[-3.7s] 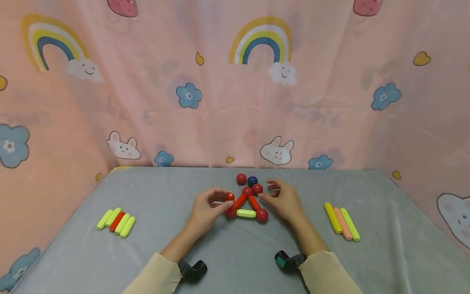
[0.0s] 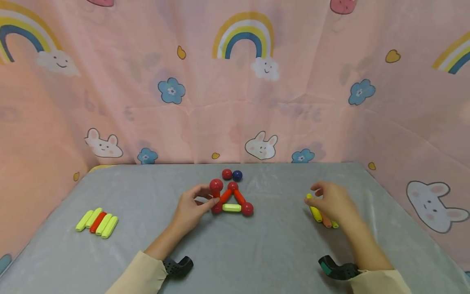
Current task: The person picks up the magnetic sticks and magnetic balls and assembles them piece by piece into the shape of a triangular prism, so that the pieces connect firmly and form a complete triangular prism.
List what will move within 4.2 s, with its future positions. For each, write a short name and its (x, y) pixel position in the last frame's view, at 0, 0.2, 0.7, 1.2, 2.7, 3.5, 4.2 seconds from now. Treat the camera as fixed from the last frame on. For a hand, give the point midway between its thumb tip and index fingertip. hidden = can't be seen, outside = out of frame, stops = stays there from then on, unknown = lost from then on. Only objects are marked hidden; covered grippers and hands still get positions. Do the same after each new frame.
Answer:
long yellow magnetic stick: (314, 208) (314, 208) (307, 204) (298, 194) (236, 191) (234, 194) (231, 194)
left hand: (224, 194) (224, 194) (224, 194) (222, 185) stops
right hand: (313, 195) (314, 198) (311, 201) (302, 191) (239, 191) (238, 194) (236, 195)

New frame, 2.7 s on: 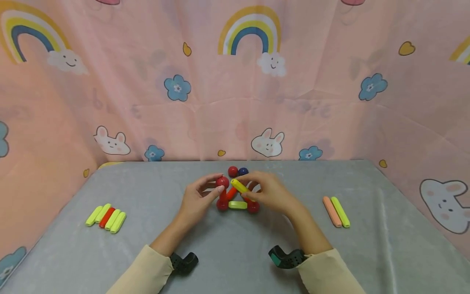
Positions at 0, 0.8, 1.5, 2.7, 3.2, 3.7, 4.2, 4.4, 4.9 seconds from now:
triangular magnetic stick-and-ball frame: (236, 201) (236, 201) (236, 201) (235, 204) (236, 206) (234, 206) (225, 211) stops
long yellow magnetic stick: (242, 189) (240, 191) (237, 192) (235, 199) (229, 202) (227, 200) (218, 196) stops
left hand: (230, 181) (230, 181) (229, 181) (231, 190) (226, 181) (230, 180) (228, 181) (228, 181) (223, 191)
right hand: (245, 188) (244, 192) (242, 193) (250, 211) (255, 188) (254, 196) (245, 214) (243, 215) (285, 197)

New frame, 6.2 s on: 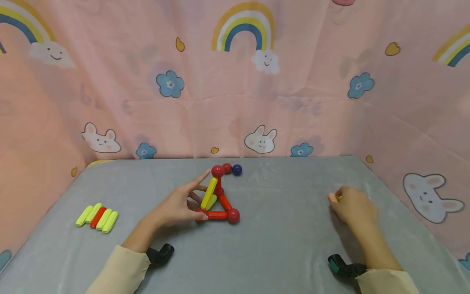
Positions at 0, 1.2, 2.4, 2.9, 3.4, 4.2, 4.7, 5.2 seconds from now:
triangular magnetic stick-and-ball frame: (218, 207) (222, 205) (222, 206) (222, 205) (226, 203) (230, 200) (227, 197) (227, 195)
red magnetic ball: (217, 171) (224, 170) (222, 170) (222, 170) (220, 168) (220, 167) (218, 165) (220, 160)
long yellow magnetic stick: (209, 194) (215, 192) (214, 190) (214, 191) (217, 191) (222, 191) (218, 188) (217, 182)
long peach magnetic stick: (333, 198) (243, 177) (232, 191) (230, 191) (232, 186) (235, 183) (232, 181) (231, 178)
short lime magnetic stick: (110, 222) (110, 222) (110, 222) (110, 222) (110, 222) (110, 222) (115, 217) (119, 212)
left hand: (217, 193) (223, 195) (222, 189) (222, 189) (224, 191) (216, 192) (143, 206) (128, 212)
right hand: (338, 196) (245, 172) (235, 186) (233, 187) (235, 182) (245, 188) (242, 188) (242, 185)

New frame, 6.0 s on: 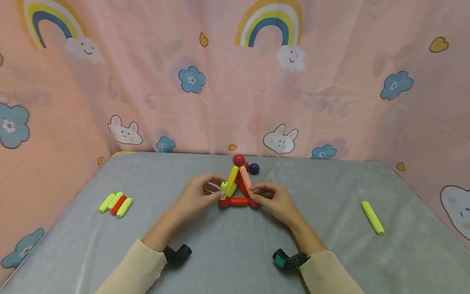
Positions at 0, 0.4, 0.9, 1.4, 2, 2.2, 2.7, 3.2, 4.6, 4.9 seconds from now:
blue magnetic ball: (254, 169) (254, 169) (254, 169) (254, 169) (254, 169) (254, 169) (254, 169) (251, 147) (220, 179) (220, 179)
right hand: (256, 192) (256, 193) (255, 193) (255, 194) (267, 179) (267, 170) (259, 165) (257, 144) (237, 162) (253, 166)

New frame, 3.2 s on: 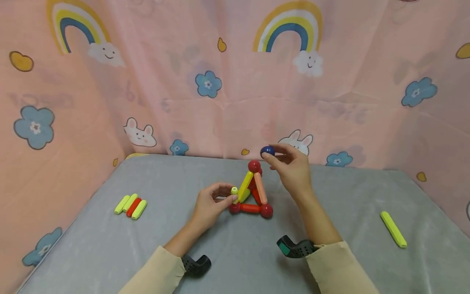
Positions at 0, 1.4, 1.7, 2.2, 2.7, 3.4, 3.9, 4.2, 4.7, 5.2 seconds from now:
triangular magnetic stick-and-ball frame: (251, 202) (251, 202) (252, 202) (242, 200) (242, 202) (242, 207) stops
long peach magnetic stick: (261, 188) (261, 188) (261, 188) (253, 190) (253, 192) (254, 201) stops
short lime magnetic stick: (234, 194) (235, 196) (235, 196) (222, 187) stops
blue magnetic ball: (267, 153) (234, 184) (234, 184) (221, 175) (224, 175) stops
long lime magnetic stick: (394, 229) (394, 229) (394, 229) (394, 229) (394, 229) (394, 229) (390, 221) (389, 223) (334, 195) (275, 177)
left hand: (243, 191) (242, 192) (244, 197) (233, 191) stops
right hand: (273, 149) (252, 167) (267, 172) (263, 195) (259, 186) (286, 187) (393, 217) (393, 223) (337, 193) (279, 176)

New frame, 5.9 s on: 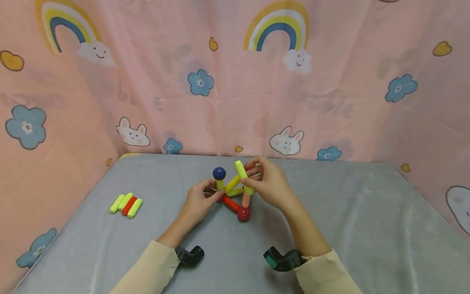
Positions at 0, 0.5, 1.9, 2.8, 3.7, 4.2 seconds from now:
long lime magnetic stick: (245, 177) (238, 185) (232, 192) stops
right hand: (249, 174) (242, 184) (237, 195) (238, 197) (261, 167) (256, 184)

